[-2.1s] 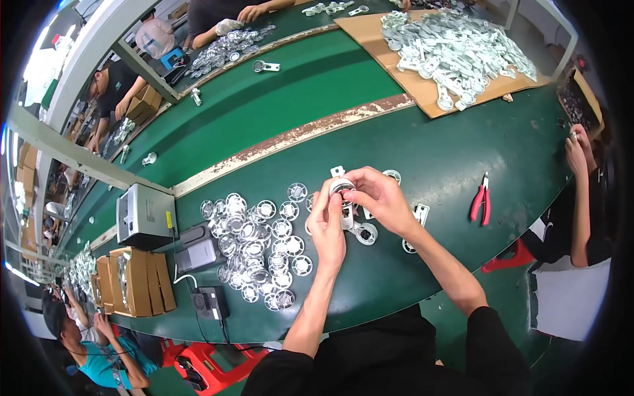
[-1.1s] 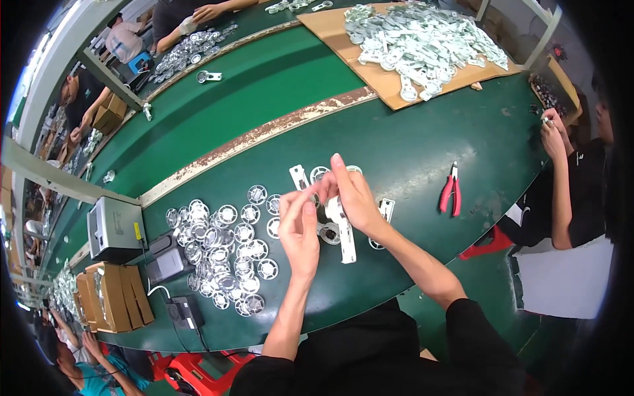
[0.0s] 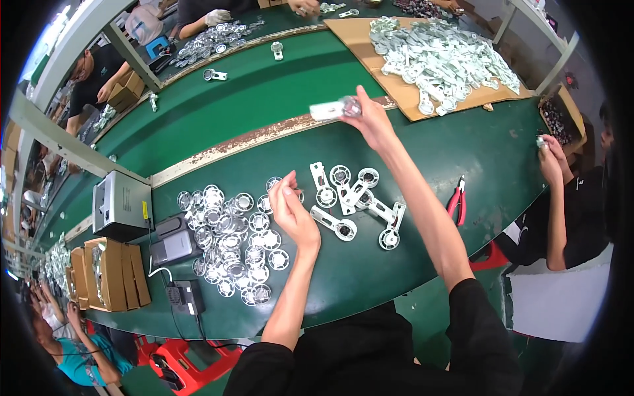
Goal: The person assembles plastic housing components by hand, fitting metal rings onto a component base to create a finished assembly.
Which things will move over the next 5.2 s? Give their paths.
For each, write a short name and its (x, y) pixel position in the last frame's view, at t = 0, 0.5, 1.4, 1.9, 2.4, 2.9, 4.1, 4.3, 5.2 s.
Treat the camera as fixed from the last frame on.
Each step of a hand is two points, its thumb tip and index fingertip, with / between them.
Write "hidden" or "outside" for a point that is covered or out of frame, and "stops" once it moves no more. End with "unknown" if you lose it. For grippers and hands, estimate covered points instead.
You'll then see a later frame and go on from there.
white plastic housing with ring: (335, 109) (255, 94) stops
white plastic housing: (343, 188) (341, 182) (273, 197) (325, 196) (325, 199) (327, 200) (325, 200) (329, 200) (318, 189)
round metal ring: (274, 184) (274, 184) (306, 158) (327, 177) (326, 179) (329, 182) (330, 184) (332, 185) (325, 192)
left hand: (285, 188)/(293, 174) (327, 184)/(307, 162) (265, 189)/(274, 171) (315, 187)/(324, 167) (313, 187)/(325, 169) (322, 187)/(330, 171) (322, 188)/(327, 168) (324, 188)/(330, 169) (322, 192)/(318, 172)
right hand: (359, 90)/(350, 99) (351, 157)/(349, 150) (314, 156)/(303, 148) (334, 169)/(332, 164) (332, 175)/(332, 170) (334, 178)/(335, 170) (335, 201)/(324, 171) (337, 201)/(326, 172) (331, 189)/(325, 175)

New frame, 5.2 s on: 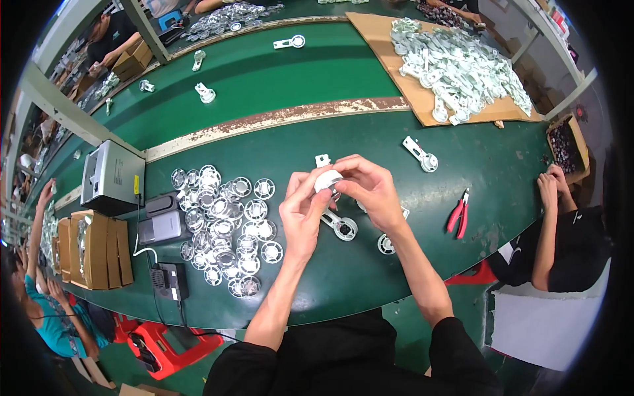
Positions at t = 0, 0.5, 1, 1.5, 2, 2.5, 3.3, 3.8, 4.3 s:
white plastic housing: (328, 183) (327, 181) (317, 72) stops
white plastic housing: (421, 154) (421, 154) (421, 154) (330, 206) (284, 164) (292, 178) (327, 193) (323, 195) (318, 196)
round metal ring: (332, 187) (326, 170) hidden hidden hidden hidden hidden hidden hidden
round metal ring: (263, 188) (263, 188) (263, 188) (263, 188) (269, 162) (277, 130) (332, 171) (330, 173) (324, 174)
left hand: (327, 187)/(325, 164) (312, 179)/(308, 155) (300, 174)/(305, 163) (307, 172)/(343, 170) (274, 175)/(282, 159) (287, 170)/(295, 157) (315, 177)/(325, 161) (310, 176)/(326, 157) (307, 179)/(318, 158)
right hand: (336, 185)/(332, 168) (336, 160)/(332, 151) (393, 142)/(402, 119) (341, 183)/(326, 147) (260, 180)/(256, 173) (286, 140)/(277, 127) (344, 185)/(329, 166) (344, 187)/(329, 171) (333, 192)/(320, 175)

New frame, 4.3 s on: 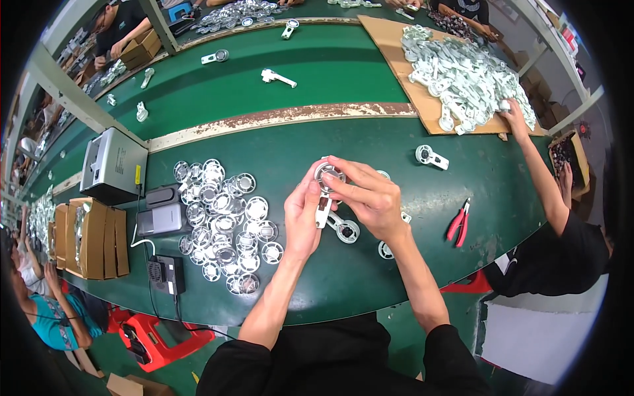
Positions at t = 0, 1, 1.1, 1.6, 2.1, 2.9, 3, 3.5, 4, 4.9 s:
white plastic housing: (325, 198) (340, 203) (340, 202) (339, 184) (346, 181) (330, 204) (327, 205) (374, 164) (311, 72) (311, 72)
white plastic housing: (431, 156) (431, 156) (431, 156) (431, 156) (431, 156) (431, 156) (431, 156) (431, 156) (431, 156) (303, 182)
round metal ring: (330, 176) (336, 183) (335, 182) (336, 179) (341, 187) (326, 182) (325, 182) (368, 147) hidden hidden
left hand: (314, 180)/(325, 160) (326, 185)/(330, 164) (325, 185)/(330, 163) (329, 187)/(326, 164) (334, 190)/(332, 164) (314, 175)/(331, 180) (313, 175)/(331, 180) (302, 175)/(314, 166) (307, 178)/(319, 173) (309, 178)/(306, 170)
right hand: (337, 194)/(326, 177) (343, 200)/(334, 176) (342, 200)/(335, 170) (336, 190)/(337, 165) (343, 194)/(345, 169) (344, 178)/(334, 172) (343, 178)/(333, 172) (378, 148)/(369, 143) (417, 159)/(424, 138) (262, 216)/(254, 205)

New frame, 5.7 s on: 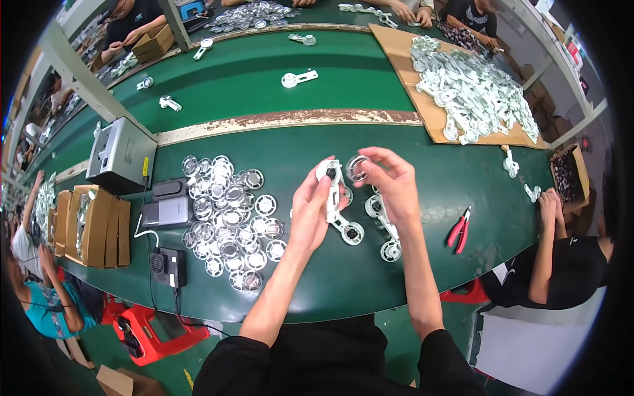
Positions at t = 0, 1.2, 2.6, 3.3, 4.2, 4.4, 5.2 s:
white plastic housing: (332, 188) (348, 202) (354, 182) (348, 195) (344, 197) (348, 177) (293, 89)
round metal ring: (358, 168) (354, 182) (351, 188) (346, 176) (347, 180) (354, 158) (303, 91)
left hand: (327, 177)/(331, 160) (336, 184)/(351, 175) (338, 193)/(342, 174) (327, 179)/(342, 172) (335, 181)/(344, 168) (316, 174)/(327, 164) (340, 178)/(342, 162)
right hand: (363, 165)/(359, 152) (347, 181)/(350, 174) (345, 194)/(348, 173) (342, 189)/(342, 168) (355, 177)/(347, 173) (363, 157)/(356, 155) (373, 168)/(377, 154)

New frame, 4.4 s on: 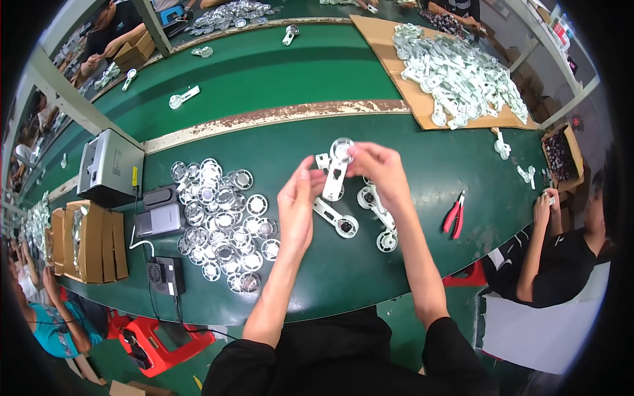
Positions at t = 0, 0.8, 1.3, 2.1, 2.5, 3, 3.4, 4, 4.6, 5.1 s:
white plastic housing: (337, 170) (273, 85) stops
white plastic housing: hidden (369, 171) (329, 180) (328, 184) (332, 190) (327, 191) (327, 193) (327, 192) (325, 189) (328, 196)
round metal ring: (342, 150) (284, 86) stops
round metal ring: hidden hidden hidden (340, 162) (333, 167) (329, 170) (329, 172) (329, 171) (326, 168) (334, 174)
left hand: (306, 169)/(316, 158) (330, 172)/(331, 155) (318, 170)/(326, 156) (317, 171)/(326, 154) (321, 173)/(328, 158) (317, 173)/(330, 160) (323, 175)/(330, 159) (323, 175)/(327, 158) (321, 175)/(325, 158) (321, 175)/(330, 160)
right hand: (352, 149)/(345, 147) (362, 159)/(366, 145) (267, 204)/(256, 193) (345, 160)/(342, 153) (339, 166)/(345, 166) (336, 168)/(338, 162) (336, 168)/(339, 162) (332, 177)/(330, 159) (331, 177)/(331, 162) (335, 190)/(328, 160)

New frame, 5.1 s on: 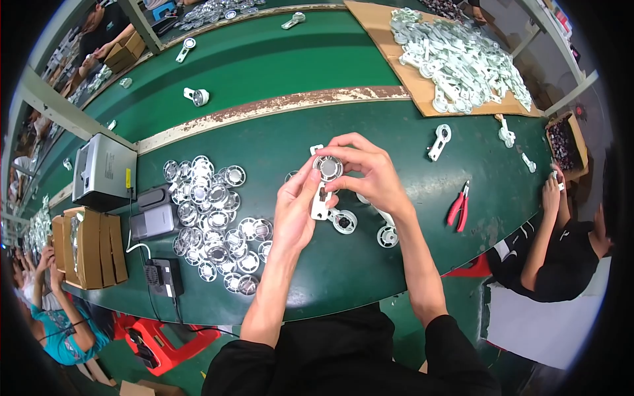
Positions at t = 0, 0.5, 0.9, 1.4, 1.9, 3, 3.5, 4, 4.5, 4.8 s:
white plastic housing: (322, 192) (323, 194) (319, 169) (317, 169) (328, 178) (262, 55) stops
white plastic housing: (341, 219) (341, 219) (341, 219) (341, 219) (341, 219) (346, 224) (358, 210) (339, 184) (323, 184) (324, 185)
round metal ring: (263, 229) (263, 229) (263, 229) (263, 229) (263, 229) (263, 229) (260, 200) (366, 131) (339, 152) (321, 164)
left hand: (314, 169)/(324, 152) (314, 170)/(326, 155) (310, 173)/(307, 148) (311, 175)/(308, 150) (329, 192)/(324, 168) (340, 201)/(354, 179) (353, 208)/(366, 187) (344, 195)/(346, 166) (315, 172)/(320, 150) (312, 172)/(317, 154)
right hand: (330, 185)/(321, 153) (332, 185)/(322, 157) (320, 179)/(320, 149) (320, 176)/(320, 151) (333, 192)/(332, 166) (294, 160)/(285, 145) (268, 208)/(260, 189) (373, 134)/(367, 113) (338, 168)/(341, 154) (329, 184)/(325, 165)

